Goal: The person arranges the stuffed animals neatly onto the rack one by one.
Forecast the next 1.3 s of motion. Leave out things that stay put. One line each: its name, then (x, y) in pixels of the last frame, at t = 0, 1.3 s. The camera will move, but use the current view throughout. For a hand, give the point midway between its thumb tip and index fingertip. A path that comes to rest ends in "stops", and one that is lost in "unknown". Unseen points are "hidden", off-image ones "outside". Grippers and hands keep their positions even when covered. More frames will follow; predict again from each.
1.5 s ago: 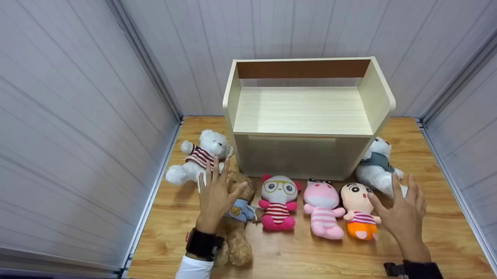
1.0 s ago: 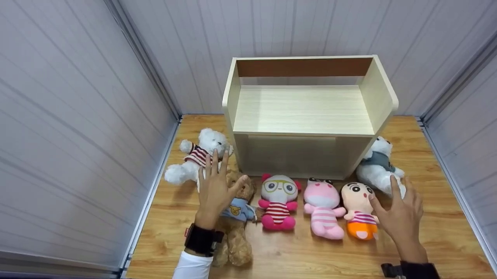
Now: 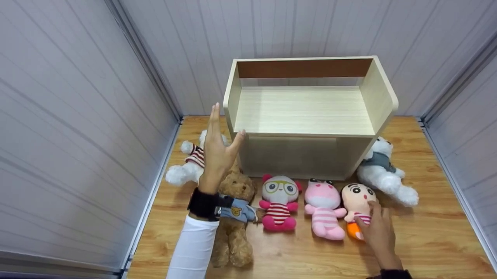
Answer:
left hand: (228, 116) (231, 95)

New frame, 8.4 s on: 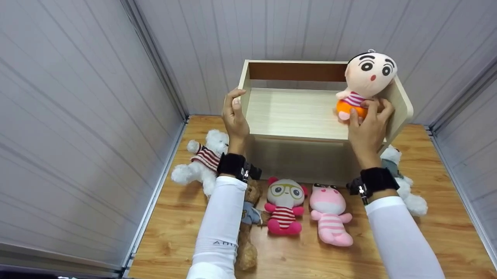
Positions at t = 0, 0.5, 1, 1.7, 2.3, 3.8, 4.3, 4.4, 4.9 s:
right hand: (356, 105) (353, 107) (359, 108) (360, 112) (359, 123) (334, 199) (331, 207) stops

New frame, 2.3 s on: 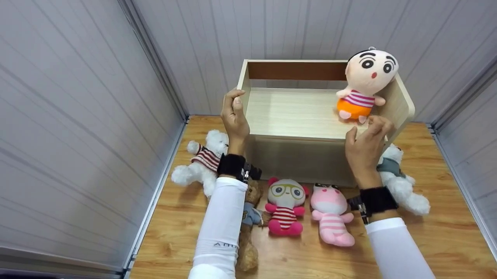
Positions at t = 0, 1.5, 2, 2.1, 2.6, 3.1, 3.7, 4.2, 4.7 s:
pink striped hippo plush: (331, 214) (331, 214) (330, 214) (330, 214) (329, 214) (328, 214) (329, 211) (330, 196) (333, 169)
right hand: (361, 121) (336, 199) (333, 207) (332, 206) (330, 207) (331, 207) (334, 205) (335, 193) (338, 169)

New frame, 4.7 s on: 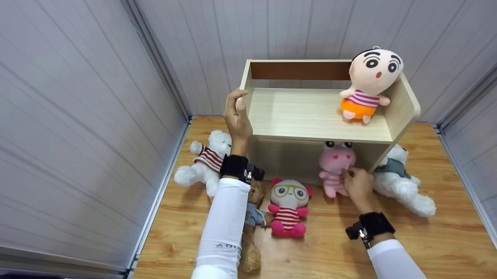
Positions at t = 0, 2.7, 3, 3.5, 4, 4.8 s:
pink striped hippo plush: (336, 170) (339, 155) stops
right hand: (342, 169) (338, 154) (335, 161) (322, 177) (305, 194) (294, 195)

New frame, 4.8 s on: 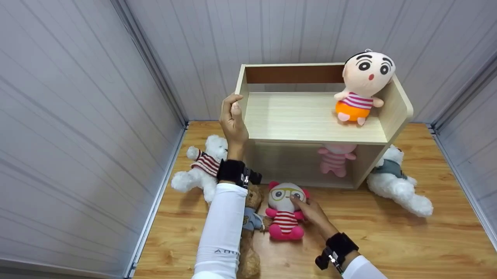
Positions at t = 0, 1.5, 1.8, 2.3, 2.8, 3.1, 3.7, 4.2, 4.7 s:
pink panda plush with yellow glasses: (286, 211) (289, 212) (290, 212) (291, 212) (292, 211) (294, 207) (299, 194) (309, 176) (324, 155)
right hand: (292, 198) (295, 201) (295, 202) (297, 202) (298, 200) (300, 197) (306, 185) (319, 168) (337, 147)

